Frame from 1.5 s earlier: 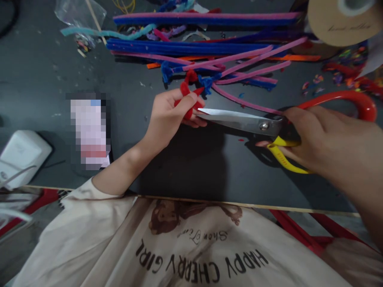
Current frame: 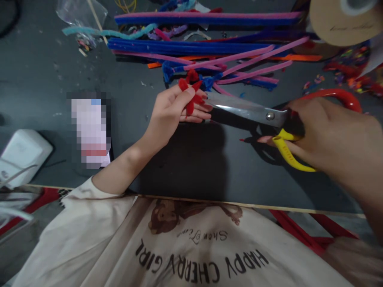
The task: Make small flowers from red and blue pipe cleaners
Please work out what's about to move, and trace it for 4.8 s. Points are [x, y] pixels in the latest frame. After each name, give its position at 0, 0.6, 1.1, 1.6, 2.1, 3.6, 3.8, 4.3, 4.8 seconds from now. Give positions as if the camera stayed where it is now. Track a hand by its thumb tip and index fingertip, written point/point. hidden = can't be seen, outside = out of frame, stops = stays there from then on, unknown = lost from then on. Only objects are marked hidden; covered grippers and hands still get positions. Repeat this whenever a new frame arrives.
red pipe cleaner flower: [191, 95] [192, 94] [192, 94] [192, 94] [190, 94] [192, 103] [192, 104] stops
large scissors with yellow and red handles: [278, 119] [265, 123] [265, 122] [275, 126] [285, 122] [274, 131] [274, 132] [277, 133] [279, 132]
left hand: [194, 88]/[204, 98] [194, 85]/[204, 95] [194, 87]/[204, 96] [196, 84]/[206, 95] [197, 94]/[198, 94] [208, 108]/[203, 111] [208, 109]/[203, 113] [209, 111]/[204, 116] [208, 110]/[205, 118]
right hand: [259, 146]/[288, 111] [255, 150]/[275, 117] [257, 149]/[274, 119] [265, 151]/[282, 123] [268, 147]/[285, 119] [263, 156]/[271, 131] [264, 157]/[272, 132] [266, 161]/[273, 132] [269, 160]/[277, 134]

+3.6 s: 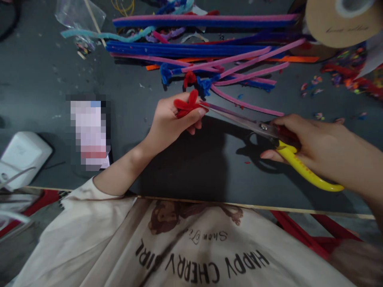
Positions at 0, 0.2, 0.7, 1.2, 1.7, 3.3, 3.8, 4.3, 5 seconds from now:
red pipe cleaner flower: [190, 105] [190, 106] [191, 108] [191, 109] [192, 109] [193, 108] [192, 107] [193, 107] [187, 96]
large scissors with yellow and red handles: [272, 132] [272, 133] [274, 134] [277, 134] [278, 132] hidden [270, 134] [266, 133] [288, 125]
left hand: [205, 110]/[201, 113] [205, 110]/[201, 114] [206, 113]/[202, 118] [206, 112]/[203, 120] [207, 114]/[204, 120] [200, 97]/[205, 113] [201, 94]/[205, 114] [200, 95]/[205, 113] [196, 101]/[188, 94]
right hand: [261, 157]/[269, 132] [262, 158]/[270, 133] [264, 162]/[271, 133] [267, 161]/[275, 135] [271, 162]/[280, 132] unknown

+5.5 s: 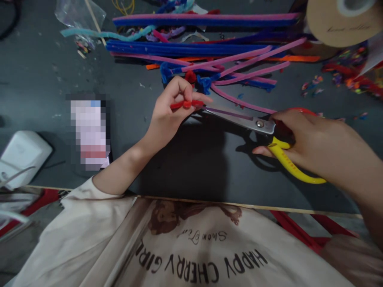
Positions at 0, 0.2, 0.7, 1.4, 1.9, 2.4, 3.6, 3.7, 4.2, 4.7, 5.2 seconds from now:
large scissors with yellow and red handles: [267, 128] [269, 128] [268, 128] [285, 119] [272, 124] [270, 125] [282, 126] [286, 123] [271, 129] stops
left hand: [195, 104]/[186, 102] [195, 106]/[186, 104] [201, 107]/[189, 108] [198, 107]/[203, 102] [196, 102]/[207, 111] [196, 102]/[207, 106] [202, 108]/[210, 111] [198, 99]/[209, 104] [196, 97]/[206, 107] [198, 100]/[207, 110] [197, 99]/[208, 110]
right hand: [257, 156]/[272, 122] [256, 156]/[272, 123] [259, 156]/[271, 124] [265, 148]/[282, 115] [256, 152]/[278, 118] [257, 153]/[277, 123] [270, 154]/[278, 125] [272, 154]/[281, 124] [266, 158]/[277, 124] stops

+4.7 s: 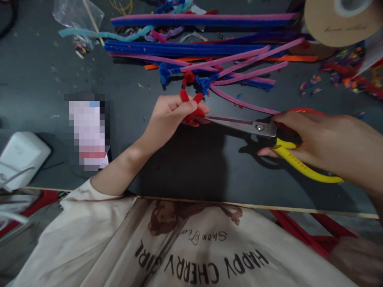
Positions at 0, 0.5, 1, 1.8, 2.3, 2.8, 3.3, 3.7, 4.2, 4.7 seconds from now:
red pipe cleaner flower: [192, 108] [191, 106] [189, 98] [189, 94] [190, 99] [192, 104] stops
large scissors with yellow and red handles: [267, 130] [270, 130] [281, 125] [278, 123] [273, 130] [275, 132] stops
left hand: [197, 100]/[206, 111] [196, 99]/[207, 110] [189, 92]/[205, 92] [197, 95]/[199, 96] [200, 101]/[201, 101] [202, 110]/[201, 111] [205, 109]/[200, 112] [202, 107]/[200, 110] [203, 108]/[201, 111] [207, 110]/[202, 111]
right hand: [263, 157]/[273, 124] [265, 157]/[274, 124] [272, 152]/[285, 121] [265, 149]/[272, 122] [260, 157]/[270, 132] [264, 157]/[272, 132] [264, 155]/[273, 132] [264, 157]/[273, 131] [265, 155]/[272, 134] [265, 157]/[273, 135]

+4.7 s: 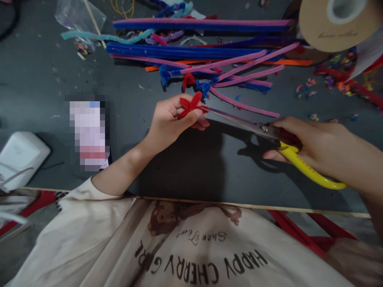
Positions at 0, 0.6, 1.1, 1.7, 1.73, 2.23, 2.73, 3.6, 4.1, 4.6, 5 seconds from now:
large scissors with yellow and red handles: [273, 133] [275, 132] [276, 132] [277, 132] [277, 132] [281, 130] [272, 135] [267, 133] stops
left hand: [206, 111]/[201, 113] [206, 112]/[202, 113] [209, 114]/[203, 115] [208, 114]/[202, 117] [208, 114]/[202, 117] [195, 97]/[204, 107] [194, 102]/[203, 113] stops
right hand: [263, 158]/[270, 136] [266, 158]/[274, 132] [267, 158]/[272, 133] [267, 158]/[273, 133] [267, 158]/[273, 133] [273, 157]/[277, 129] [269, 159]/[272, 137] [263, 162]/[269, 134] [261, 158]/[268, 131] [259, 159]/[266, 129] [261, 157]/[269, 128]

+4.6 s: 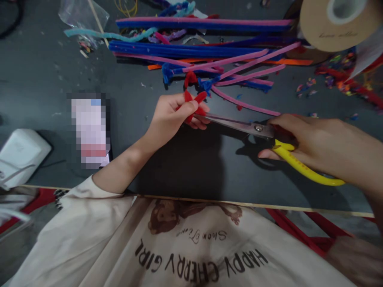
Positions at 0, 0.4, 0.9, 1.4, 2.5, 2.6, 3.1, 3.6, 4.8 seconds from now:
red pipe cleaner flower: [195, 107] [195, 105] [195, 107] [191, 100] [192, 104] [192, 103] [189, 97] [195, 104] [191, 103]
large scissors with yellow and red handles: [267, 131] [267, 130] [266, 131] [271, 128] [273, 125] [273, 125] [293, 118] [284, 127] [289, 119]
left hand: [197, 100]/[207, 111] [197, 100]/[206, 110] [198, 101]/[205, 112] [194, 91]/[203, 106] [194, 90]/[202, 112] [195, 89]/[202, 113] [199, 99]/[200, 105] [206, 110]/[204, 107] [195, 95]/[209, 101]
right hand: [260, 156]/[267, 128] [263, 155]/[270, 127] [263, 157]/[267, 128] [265, 155]/[271, 126] [268, 153]/[288, 119] [271, 149]/[288, 119] [278, 148]/[293, 116] [276, 156]/[282, 127] [275, 149]/[282, 122]

